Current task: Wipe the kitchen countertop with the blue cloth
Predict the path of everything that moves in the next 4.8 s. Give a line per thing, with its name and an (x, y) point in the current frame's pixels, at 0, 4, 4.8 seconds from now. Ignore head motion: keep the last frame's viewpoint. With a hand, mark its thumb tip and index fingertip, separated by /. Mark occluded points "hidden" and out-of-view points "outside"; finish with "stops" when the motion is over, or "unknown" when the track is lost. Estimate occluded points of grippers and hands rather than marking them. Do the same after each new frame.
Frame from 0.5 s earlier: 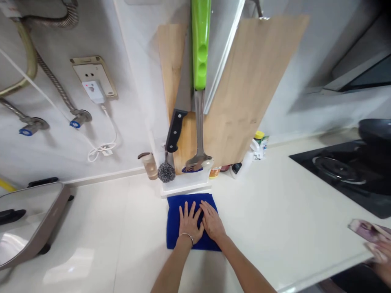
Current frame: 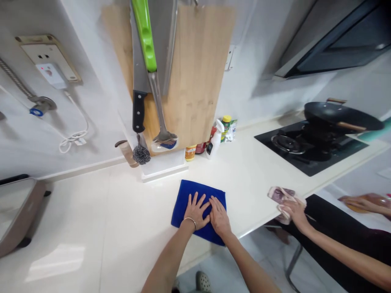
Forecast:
blue cloth: (199, 211) (48, 281) outside
left hand: (210, 217)/(211, 201) (64, 269)/(51, 263) (96, 289)/(92, 271)

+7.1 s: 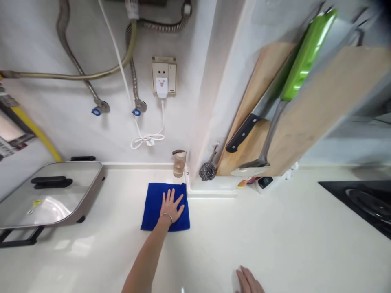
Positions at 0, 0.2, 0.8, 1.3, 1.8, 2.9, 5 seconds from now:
blue cloth: (166, 207) (169, 224) outside outside outside outside (255, 284)
left hand: (182, 206)/(182, 194) (188, 223)/(187, 209) (208, 288)/(204, 261) outside outside outside/(281, 282) outside/(282, 292)

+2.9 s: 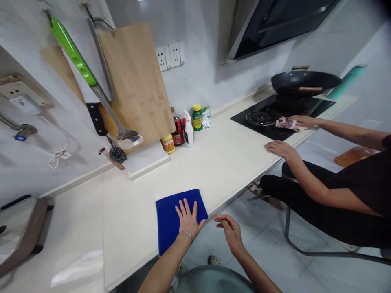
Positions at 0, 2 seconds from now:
left hand: (204, 220)/(195, 202) (194, 221)/(196, 207)
right hand: (221, 219)/(216, 219) (198, 223)/(193, 210)

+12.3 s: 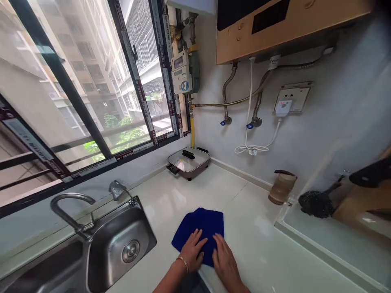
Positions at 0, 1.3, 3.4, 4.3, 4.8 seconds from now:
blue cloth: (200, 234) (232, 282) (148, 196) (163, 236) (175, 253)
left hand: (199, 255)/(207, 240) outside unknown
right hand: (212, 256)/(215, 239) (217, 283)/(225, 261) (141, 204)/(138, 201) (160, 250)/(156, 246) (174, 267)/(168, 256)

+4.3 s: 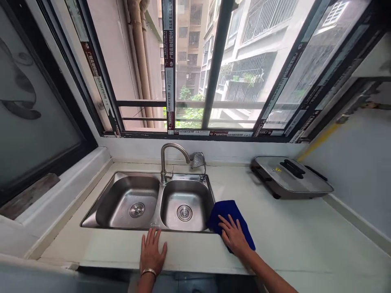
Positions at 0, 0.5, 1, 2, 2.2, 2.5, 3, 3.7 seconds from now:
blue cloth: (230, 224) (242, 250) (227, 208) (221, 195) (225, 208) (231, 233) (193, 249) (155, 219)
left hand: (163, 243)/(160, 229) (164, 242)/(160, 229) (165, 242)/(161, 228) (166, 243)/(162, 229) (165, 243)/(162, 230) (166, 243)/(162, 230) (142, 246)/(142, 235) (136, 243)/(140, 238)
right hand: (224, 233)/(218, 225) (238, 261)/(232, 245) (220, 210)/(216, 204) (217, 201)/(214, 200) (222, 215)/(218, 214) (226, 239)/(221, 234) (184, 250)/(181, 237) (150, 222)/(146, 218)

